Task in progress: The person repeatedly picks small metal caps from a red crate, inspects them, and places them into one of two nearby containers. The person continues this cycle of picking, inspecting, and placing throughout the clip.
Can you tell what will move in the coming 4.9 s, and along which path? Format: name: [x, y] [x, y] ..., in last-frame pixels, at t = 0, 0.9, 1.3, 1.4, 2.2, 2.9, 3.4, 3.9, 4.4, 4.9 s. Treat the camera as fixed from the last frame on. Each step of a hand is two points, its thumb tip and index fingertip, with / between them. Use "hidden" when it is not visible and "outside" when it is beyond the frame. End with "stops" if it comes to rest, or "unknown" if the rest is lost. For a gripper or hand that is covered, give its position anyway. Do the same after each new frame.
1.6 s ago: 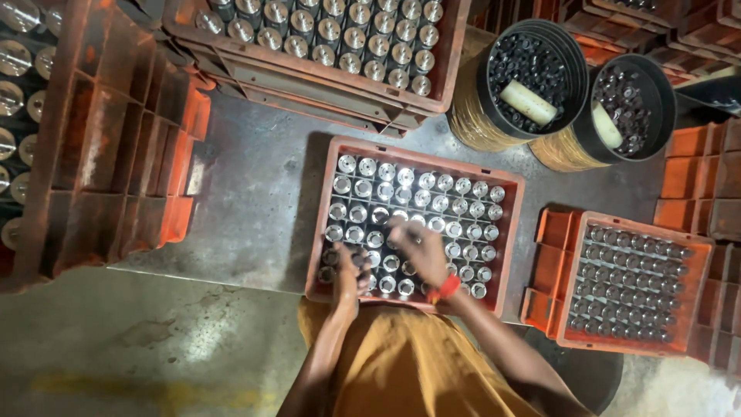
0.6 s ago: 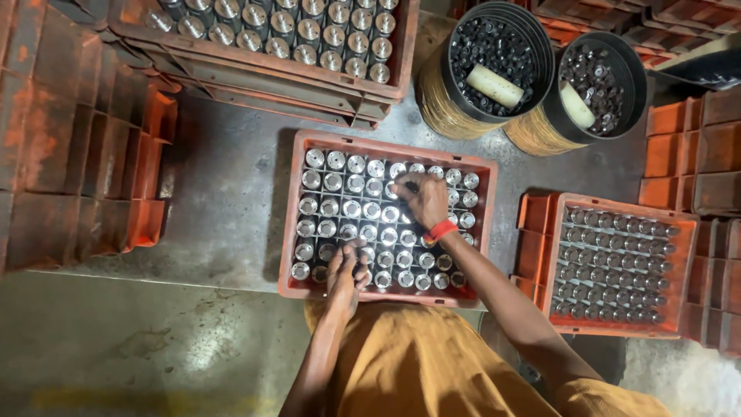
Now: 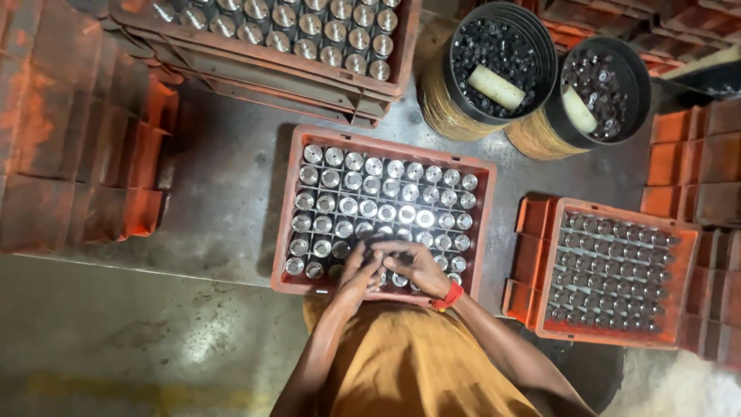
handful of small dark caps: hidden hidden hidden hidden hidden hidden hidden hidden [589, 82] [496, 188]
left hand: [376, 254]/[374, 242] [378, 254]/[379, 241] [334, 234]/[374, 226] [333, 234]/[374, 224] [348, 240]/[388, 234] [408, 192]/[396, 185] [407, 188]/[392, 186] [361, 292]/[357, 290] [353, 290]/[350, 287] [362, 268]/[364, 265]
right hand: [386, 256]/[378, 244] [388, 261]/[383, 254] [425, 194]/[428, 191] [423, 190]/[426, 188] [443, 209]/[445, 206] [483, 197]/[482, 189] [626, 98]/[623, 98] [558, 73]/[563, 73] [590, 67]/[586, 80] [516, 171]/[508, 173]

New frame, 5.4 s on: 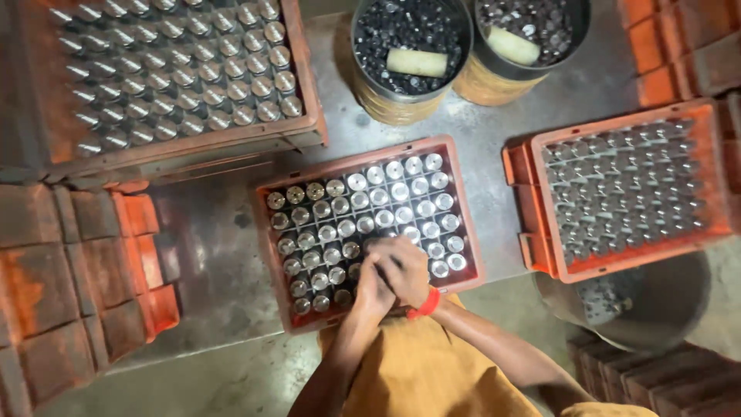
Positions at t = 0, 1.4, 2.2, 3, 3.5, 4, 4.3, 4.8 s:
handful of small dark caps: [380, 262] [378, 261] [385, 260] [391, 260] [388, 286] [361, 280] [362, 282] [365, 292]
left hand: [376, 252]/[385, 244] [370, 246]/[380, 245] [377, 245]/[390, 240] [394, 255]/[388, 234] [389, 275]/[388, 252] [354, 260]/[362, 254] [355, 264]/[360, 259] [357, 273]/[364, 267]
right hand: [378, 251]/[377, 246] [439, 164]/[443, 155] [421, 190]/[424, 182] [395, 254]/[388, 255] [392, 282]/[384, 277] [404, 164]/[404, 157] [396, 155]/[402, 152] [391, 235]/[403, 223]

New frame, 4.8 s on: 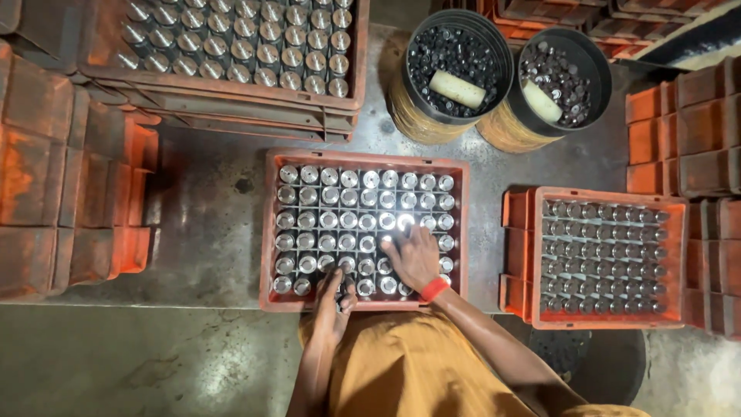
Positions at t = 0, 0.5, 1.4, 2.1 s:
left hand: [339, 273]/[347, 269] [331, 272]/[339, 269] [376, 242]/[377, 241] [374, 242]/[388, 230]
right hand: [383, 244]/[395, 237] [383, 252]/[395, 232] [384, 268]/[397, 254] [378, 266]/[391, 249]

